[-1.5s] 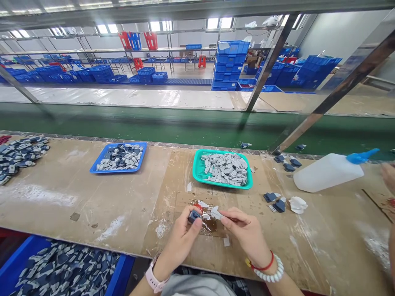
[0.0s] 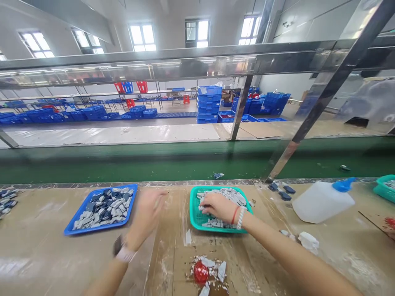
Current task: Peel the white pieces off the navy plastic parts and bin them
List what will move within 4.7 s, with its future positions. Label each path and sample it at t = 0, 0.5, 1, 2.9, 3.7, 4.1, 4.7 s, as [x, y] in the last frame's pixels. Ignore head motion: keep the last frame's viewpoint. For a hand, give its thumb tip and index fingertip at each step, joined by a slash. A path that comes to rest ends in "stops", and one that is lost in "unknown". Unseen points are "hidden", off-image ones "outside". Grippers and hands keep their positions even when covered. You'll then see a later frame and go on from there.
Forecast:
navy plastic part: [218, 175] [213, 174] [174, 211] hidden hidden hidden hidden
light grey plastic piece: hidden [236, 265] outside hidden hidden hidden hidden
navy plastic part: [298, 194] [298, 194] [298, 194] [298, 194] [298, 194] [243, 181] [202, 171]
light grey plastic piece: hidden hidden hidden hidden [264, 223] [261, 268] [232, 295]
left hand: [163, 200]/[167, 197] [218, 166]/[217, 165] [165, 185]/[169, 202] [129, 234]/[133, 228] [222, 223]/[230, 208] [222, 176]/[223, 172] [203, 170]/[197, 170]
right hand: [200, 209]/[201, 209] [243, 272]/[235, 267] outside [202, 201]/[208, 208] [267, 229]/[265, 225] [264, 275]/[267, 276] outside

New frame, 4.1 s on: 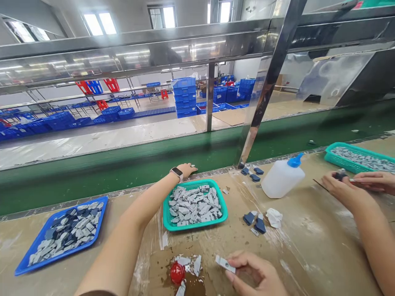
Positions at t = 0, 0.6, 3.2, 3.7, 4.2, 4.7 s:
navy plastic part: [208, 166] [171, 170] hidden hidden hidden hidden
light grey plastic piece: [225, 264] outside hidden hidden hidden hidden
navy plastic part: hidden hidden [195, 169] [181, 168] [168, 167] outside
light grey plastic piece: hidden hidden [189, 239] [223, 266] [210, 280] outside
left hand: [196, 173]/[198, 168] [176, 171]/[170, 172] unknown
right hand: [228, 270]/[228, 272] outside [184, 245]/[192, 239] [226, 270]/[219, 263] [219, 288]/[207, 286] outside

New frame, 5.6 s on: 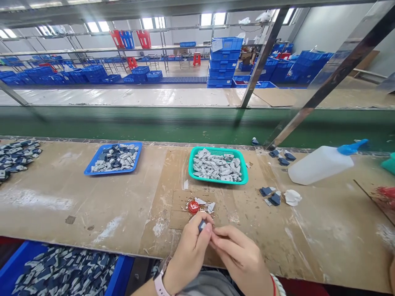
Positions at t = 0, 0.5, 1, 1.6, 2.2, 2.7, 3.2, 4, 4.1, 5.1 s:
white glue bottle with blue nozzle: [320, 164] [320, 165] [298, 200] [256, 267] [246, 254] [240, 249] [241, 239] [295, 156] [299, 157] [299, 157]
right hand: [217, 241]/[207, 240] [298, 159]/[362, 160] unknown

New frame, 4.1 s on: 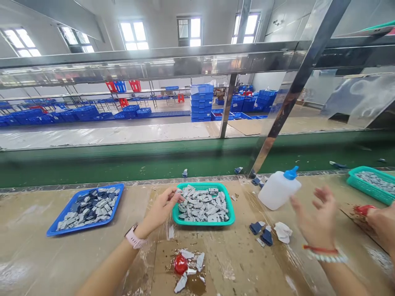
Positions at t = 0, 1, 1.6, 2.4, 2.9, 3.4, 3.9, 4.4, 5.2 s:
navy plastic part: [185, 173] hidden [128, 251] outside hidden hidden hidden hidden hidden
light grey plastic piece: hidden [216, 260] [207, 275] [193, 291] hidden hidden hidden hidden hidden
navy plastic part: [238, 170] [238, 170] [238, 170] [238, 170] [238, 170] [238, 170] [191, 172] [174, 178] [183, 281]
left hand: [182, 195]/[185, 195] [185, 169]/[184, 163] [138, 250]/[136, 245] [194, 288]/[200, 283] unknown
right hand: [281, 194]/[311, 184] [218, 261]/[216, 256] [210, 278]/[207, 274] outside [196, 208]/[195, 207] [196, 205]/[193, 204] [204, 202]/[205, 203] [209, 277]/[206, 276] [204, 286]/[200, 282]

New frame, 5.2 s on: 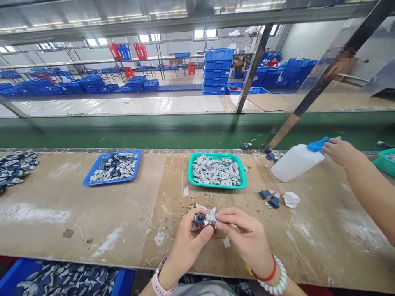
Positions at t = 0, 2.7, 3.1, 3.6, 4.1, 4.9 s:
navy plastic part: [246, 146] [209, 144] [186, 144] [164, 219] [200, 217] [194, 226]
light grey plastic piece: hidden [231, 195] [213, 220] [216, 221] [210, 222] [208, 225]
left hand: [212, 226]/[208, 217] [211, 146]/[211, 144] [189, 148]/[185, 143] [166, 226]/[169, 220] [211, 226]/[211, 219] [201, 227]/[206, 228]
right hand: [218, 222]/[214, 220] [245, 186]/[247, 192] [221, 225]/[215, 224] [219, 226]/[216, 223] [218, 228]/[212, 225] [212, 247]/[197, 244]

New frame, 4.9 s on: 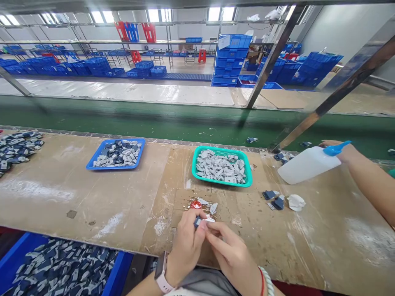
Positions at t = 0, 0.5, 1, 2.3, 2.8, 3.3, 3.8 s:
navy plastic part: [251, 140] [251, 140] [251, 140] [141, 215] [177, 228] [178, 216] [199, 214]
right hand: [211, 242]/[197, 237] [206, 157]/[203, 159] [202, 154]/[203, 159] [205, 155]/[206, 149] [219, 218]/[215, 215] [217, 221]/[214, 218] [214, 220]/[210, 217]

